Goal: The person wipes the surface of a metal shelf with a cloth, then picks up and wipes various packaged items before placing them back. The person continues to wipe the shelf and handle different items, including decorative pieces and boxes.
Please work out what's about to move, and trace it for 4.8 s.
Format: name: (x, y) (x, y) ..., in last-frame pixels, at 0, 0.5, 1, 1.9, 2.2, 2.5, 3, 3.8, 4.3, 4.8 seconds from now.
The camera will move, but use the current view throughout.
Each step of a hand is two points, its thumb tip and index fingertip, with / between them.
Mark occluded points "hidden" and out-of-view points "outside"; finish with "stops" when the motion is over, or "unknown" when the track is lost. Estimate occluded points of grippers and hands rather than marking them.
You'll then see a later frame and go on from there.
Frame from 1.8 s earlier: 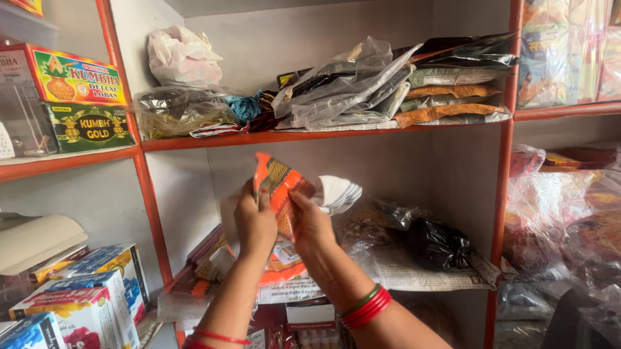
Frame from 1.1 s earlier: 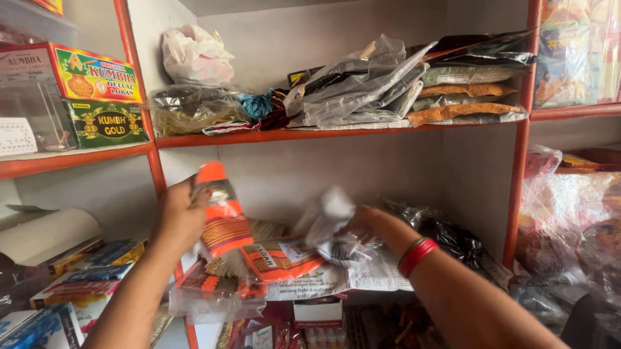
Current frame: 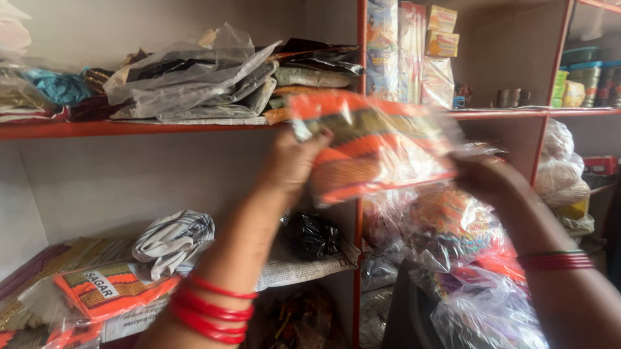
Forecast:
orange and gold fabric packet: (374, 145) (426, 202) (418, 204) (340, 217) stops
white cloth with dark stripes: (175, 240) (175, 240) (175, 240) (175, 240) (177, 249) (195, 246) (222, 242) (234, 224) (232, 220) (161, 264)
orange and gold fabric packet with Sagar label: (115, 288) (115, 288) (115, 288) (115, 288) (115, 288) (114, 292) (124, 285) (125, 253) (124, 279) (98, 304)
left hand: (329, 133)/(333, 128) (372, 210)/(365, 204) (281, 240)/(285, 235) (59, 332)/(42, 313) (56, 306)/(1, 308) (76, 284)/(24, 275) (87, 291)/(49, 280) (80, 252)/(86, 252) (37, 288)/(29, 293) (33, 294)/(29, 298)
right hand: (454, 167)/(447, 157) (482, 195)/(490, 201) (482, 178)/(489, 187) (166, 269)/(169, 225) (153, 273)/(167, 232) (129, 249)/(146, 231) (189, 265)/(201, 258) (253, 219)/(235, 213) (256, 214)/(235, 208) (116, 274)/(131, 271)

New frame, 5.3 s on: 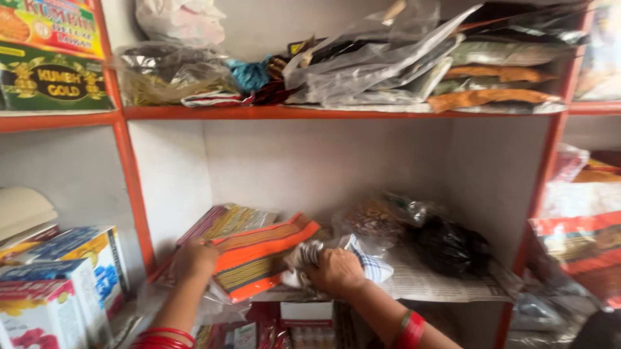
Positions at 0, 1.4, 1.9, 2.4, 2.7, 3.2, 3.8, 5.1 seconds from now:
white cloth with dark stripes: (344, 260) (485, 141) (369, 155) (345, 191) (410, 193) (395, 182) (297, 271) (372, 190)
orange and gold fabric packet with Sagar label: (260, 256) (254, 252) (208, 334) stops
bag of green and pink round decorations: (409, 209) (424, 187) (345, 252) (282, 227) (352, 246) (368, 268) hidden (280, 187)
left hand: (216, 245)/(211, 252) (281, 268)/(258, 247) (317, 263)/(325, 255) (293, 260)/(276, 241) (306, 260)/(280, 234) (350, 239)/(311, 223) (283, 220)/(317, 214) (261, 205)/(261, 202)
right hand: (302, 268)/(325, 270) (449, 153)/(457, 135) (353, 177)/(360, 146) (335, 210)/(343, 200) (359, 232)/(341, 222) (356, 232)/(341, 219) (306, 330)/(297, 271) (369, 173)/(361, 166)

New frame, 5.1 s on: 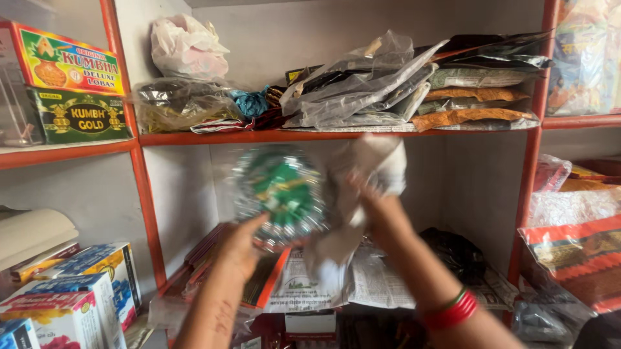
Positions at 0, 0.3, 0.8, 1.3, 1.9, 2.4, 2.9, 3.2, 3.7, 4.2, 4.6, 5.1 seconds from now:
white cloth with dark stripes: (364, 199) (387, 183) (400, 236) (384, 198) (367, 190) (381, 207) (395, 220) (375, 202) (382, 167) hidden hidden hidden
bag of green and pink round decorations: (281, 197) (233, 232) (247, 231) (244, 232) (262, 262) (262, 262) (262, 262) (262, 262) (262, 262) (262, 262) (289, 261) (298, 263)
bag of pale pink pleated round decorations: (374, 236) (374, 236) (368, 233) (352, 190) (320, 225) (305, 228) (317, 215) (330, 237) (340, 233) (345, 201) (373, 227) (379, 235)
left hand: (266, 214)/(266, 212) (236, 248)/(196, 237) (243, 254)/(211, 235) (238, 256)/(208, 233) (305, 233)/(304, 226) (308, 234)/(302, 221) (293, 238)/(305, 234) (331, 276)/(289, 216) (331, 250)/(306, 209) (337, 206)/(304, 188) (293, 262)/(242, 242) (356, 260)/(341, 240)
right hand: (359, 184)/(354, 178) (371, 174)/(386, 172) (368, 248)/(368, 221) (381, 189)/(382, 189) (366, 204)/(364, 201) (302, 226)/(315, 195) (421, 190)/(391, 188) (395, 200)/(368, 203) (375, 187)/(376, 179) (375, 207)/(354, 208) (400, 237)/(384, 235) (402, 254)/(393, 247)

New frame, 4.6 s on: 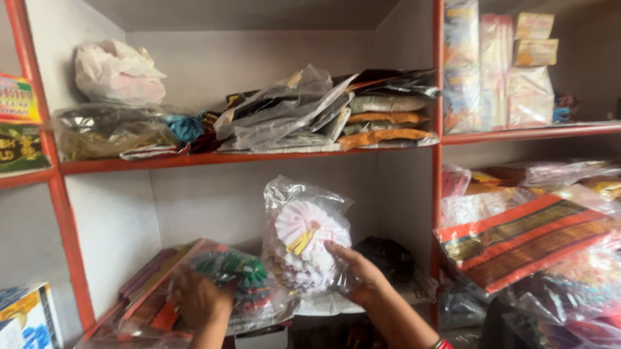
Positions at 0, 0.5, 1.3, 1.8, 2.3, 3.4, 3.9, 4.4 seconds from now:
bag of green and pink round decorations: (231, 279) (237, 280) (237, 280) (237, 280) (237, 280) (271, 282) (205, 282) (227, 245)
bag of pale pink pleated round decorations: (306, 238) (314, 245) (429, 214) (513, 206) (499, 214) (421, 222) stops
left hand: (238, 280)/(183, 266) (292, 270)/(281, 254) (406, 227)/(395, 190) (407, 248)/(393, 225) (374, 271)/(364, 252) (266, 267)/(246, 245) (204, 317)/(203, 285) (233, 273)/(218, 271)
right hand: (332, 245)/(319, 244) (333, 260)/(327, 254) (438, 229)/(428, 217) (529, 222)/(520, 195) (497, 244)/(505, 195) (410, 238)/(399, 207) (225, 320)/(232, 261) (253, 264)/(252, 254)

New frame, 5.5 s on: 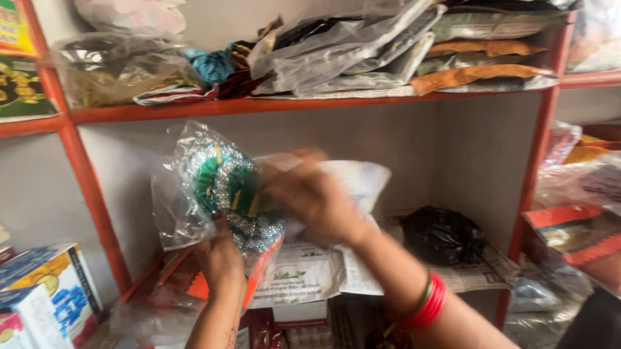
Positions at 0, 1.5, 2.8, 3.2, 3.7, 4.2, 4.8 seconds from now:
white cloth with dark stripes: (344, 189) (327, 284) (411, 263) (395, 285) outside (354, 287) (381, 324)
bag of green and pink round decorations: (228, 194) (241, 203) (314, 238) stops
knotted black plastic bag: (441, 236) (441, 236) (447, 228) (414, 261) outside (292, 193) (339, 209)
left hand: (224, 214)/(227, 209) (209, 217)/(207, 216) (279, 269)/(279, 260) (281, 331)/(323, 328) (282, 341)/(303, 318) (314, 190)/(258, 165) (293, 185)/(284, 171)
right hand: (290, 199)/(278, 184) (294, 192)/(274, 186) (430, 223)/(416, 196) (399, 268)/(373, 247) outside (305, 176)/(318, 142) (379, 138)/(332, 147)

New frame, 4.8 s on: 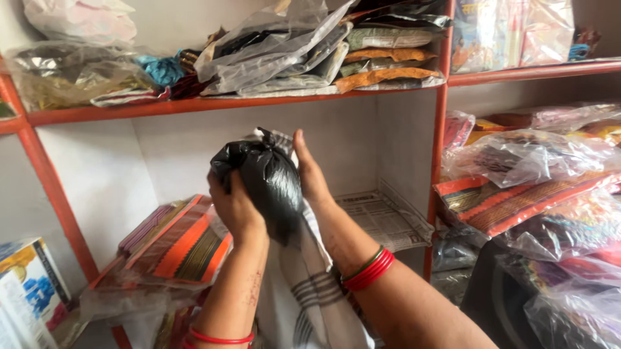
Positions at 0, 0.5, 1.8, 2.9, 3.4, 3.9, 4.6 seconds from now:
white cloth with dark stripes: (306, 271) (306, 258) (279, 255) (285, 246) (289, 279) (240, 293) (292, 252)
orange and gold fabric packet with Sagar label: (184, 244) (184, 244) (199, 236) (213, 205) (264, 165) (250, 198) (250, 172)
knotted black plastic bag: (264, 184) (278, 171) (338, 192) stops
left hand: (235, 169)/(229, 159) (269, 173)/(261, 162) (194, 252)/(151, 252) (187, 193)/(203, 182) (217, 152)/(243, 139) (219, 180)/(221, 177) (194, 185)/(193, 180)
right hand: (301, 131)/(267, 139) (291, 179)/(293, 174) (266, 249)/(258, 240) (264, 173)/(265, 162) (273, 159)/(267, 157) (266, 184)/(250, 179) (345, 138)/(311, 146)

